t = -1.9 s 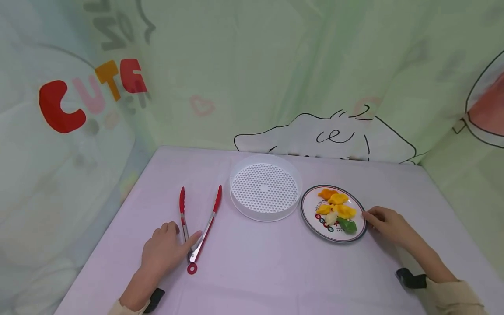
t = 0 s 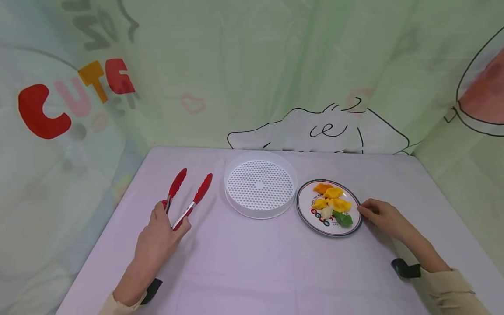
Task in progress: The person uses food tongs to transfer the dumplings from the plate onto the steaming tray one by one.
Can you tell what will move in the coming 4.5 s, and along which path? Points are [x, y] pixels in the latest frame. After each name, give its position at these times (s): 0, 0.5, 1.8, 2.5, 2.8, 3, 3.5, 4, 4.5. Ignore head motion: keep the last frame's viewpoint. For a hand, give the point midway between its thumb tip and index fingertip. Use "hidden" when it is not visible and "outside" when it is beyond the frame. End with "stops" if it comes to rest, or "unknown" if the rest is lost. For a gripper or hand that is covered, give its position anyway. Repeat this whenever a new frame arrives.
red-tipped metal tongs: [175, 216] [200, 204] [274, 199] [289, 200] [291, 203] [293, 205] [295, 207] [293, 205] [286, 202]
left hand: [188, 214] [217, 206] [288, 203] [302, 204] [303, 208] [304, 208] [304, 210] [303, 209] [298, 206]

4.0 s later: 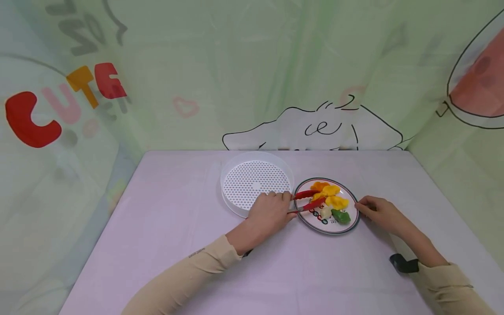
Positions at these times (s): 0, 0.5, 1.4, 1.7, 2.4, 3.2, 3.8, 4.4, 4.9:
red-tipped metal tongs: [291, 205] [284, 202] [255, 195] [244, 193] [236, 193] [234, 190] [259, 195] [288, 206] [292, 213]
small yellow dumpling: [319, 197] [317, 192] [288, 179] [276, 177] [264, 181] stops
left hand: [301, 208] [296, 206] [268, 198] [258, 196] [249, 196] [252, 194] [273, 199] [299, 212] [304, 218]

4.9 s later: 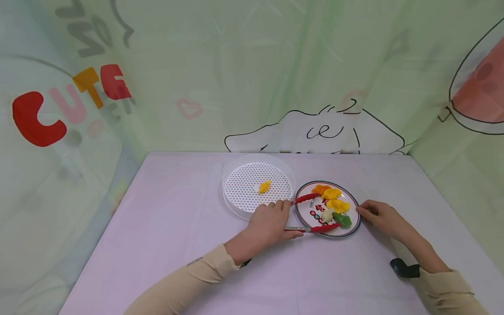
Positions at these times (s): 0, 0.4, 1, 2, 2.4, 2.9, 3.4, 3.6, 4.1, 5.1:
red-tipped metal tongs: [293, 216] [294, 218] [297, 223] [295, 222] [286, 215] [269, 204] [248, 194] [241, 191] [225, 190] [229, 189]
white dumpling: [327, 215] [327, 215] [327, 215] [329, 212] [323, 203] [306, 188] [283, 175] [274, 172] [254, 172] [255, 178]
left hand: [305, 221] [306, 223] [305, 226] [304, 225] [297, 219] [281, 206] [262, 195] [256, 191] [240, 190] [242, 192]

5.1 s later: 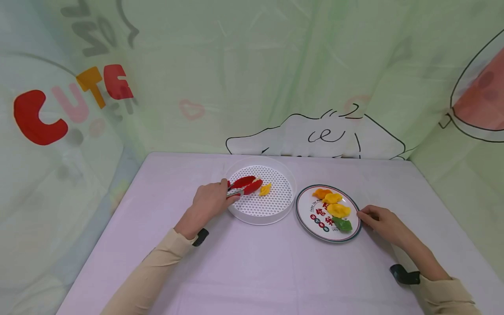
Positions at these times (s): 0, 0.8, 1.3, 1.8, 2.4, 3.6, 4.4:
red-tipped metal tongs: [229, 192] [243, 192] [278, 206] [304, 223] [306, 227] [309, 227] [306, 225]
left hand: [243, 194] [260, 195] [291, 211] [317, 227] stops

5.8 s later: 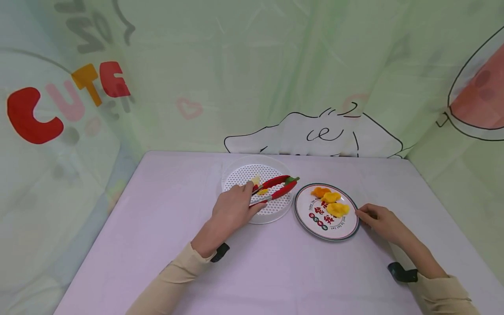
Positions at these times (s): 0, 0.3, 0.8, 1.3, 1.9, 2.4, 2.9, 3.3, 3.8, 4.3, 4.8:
red-tipped metal tongs: [255, 198] [247, 199] [248, 202] [248, 203] [248, 198] [272, 202] [299, 211] [310, 214] stops
green dumpling: [291, 180] [280, 184] [277, 191] [281, 194] stops
left hand: [269, 198] [262, 200] [260, 204] [261, 206] [263, 201] [285, 206] [310, 215] [323, 217] stops

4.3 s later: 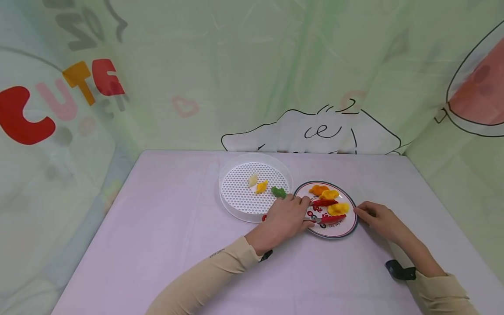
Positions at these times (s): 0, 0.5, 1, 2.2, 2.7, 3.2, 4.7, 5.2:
red-tipped metal tongs: [309, 212] [309, 212] [307, 213] [268, 191] [250, 186] [244, 177] [247, 179] [261, 182]
large yellow dumpling: [338, 209] [339, 209] [339, 208] [305, 180] [283, 174] [271, 171] [274, 177] [274, 177]
left hand: [321, 215] [321, 215] [320, 215] [283, 194] [266, 188] [259, 180] [264, 181] [277, 185]

